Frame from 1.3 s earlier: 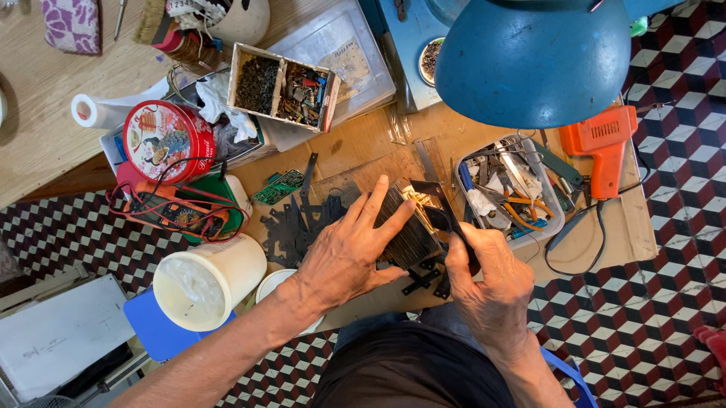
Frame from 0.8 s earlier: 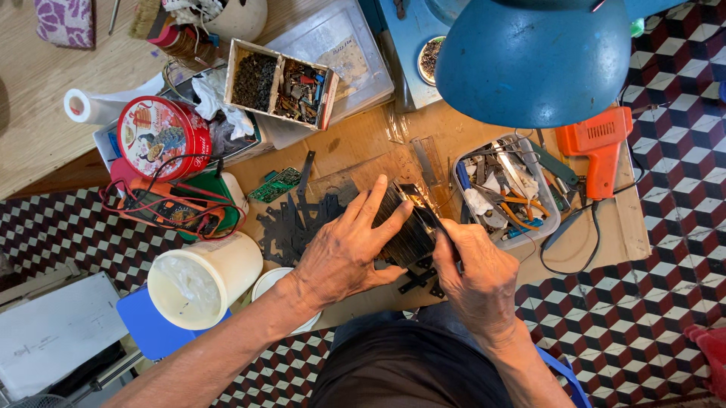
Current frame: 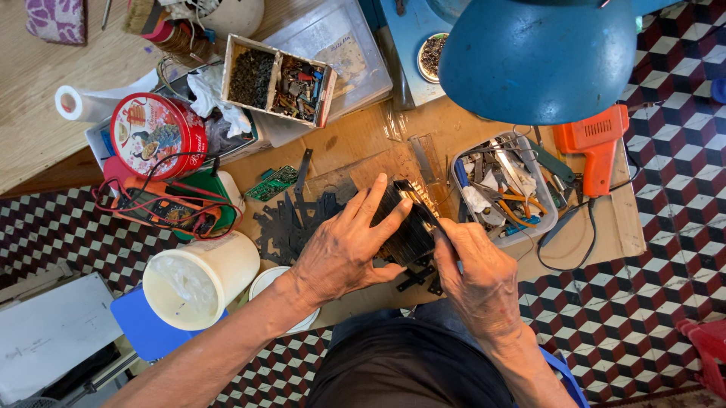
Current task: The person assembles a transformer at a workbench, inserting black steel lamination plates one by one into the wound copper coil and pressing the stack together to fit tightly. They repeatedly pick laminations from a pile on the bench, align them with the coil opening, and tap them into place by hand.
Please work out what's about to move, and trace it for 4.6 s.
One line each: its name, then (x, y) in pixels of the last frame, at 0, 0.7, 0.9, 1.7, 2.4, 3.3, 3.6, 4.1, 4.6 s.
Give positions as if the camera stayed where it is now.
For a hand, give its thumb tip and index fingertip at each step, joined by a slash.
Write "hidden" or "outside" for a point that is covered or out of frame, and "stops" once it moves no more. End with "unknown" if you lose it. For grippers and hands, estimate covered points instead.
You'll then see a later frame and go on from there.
right hand: (438, 239)/(442, 221) (446, 251)/(447, 228) (443, 248)/(444, 225) (441, 245)/(444, 219) (438, 231)/(437, 206) (435, 241)/(433, 213) stops

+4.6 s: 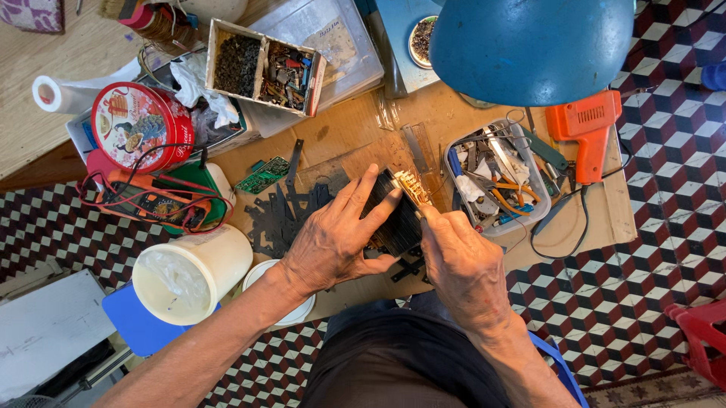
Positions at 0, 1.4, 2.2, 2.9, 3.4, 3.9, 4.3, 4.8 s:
transformer with laminated core and copper coil: (396, 214) (397, 213) (397, 211) (397, 212) (395, 216) (391, 215) (394, 213) (397, 191)
left hand: (394, 259)/(397, 189) (385, 260)/(386, 204) (388, 260)/(381, 210) (394, 269)/(387, 200) (393, 192)/(384, 170) (390, 190)/(384, 172) (394, 179)/(385, 163) (381, 128)/(392, 144)
right hand: (425, 230)/(424, 205) (427, 248)/(424, 221) (425, 244)/(421, 218) (427, 246)/(425, 219) (421, 254)/(434, 238) (420, 243)/(425, 232) (425, 232)/(427, 219) (435, 206)/(447, 190)

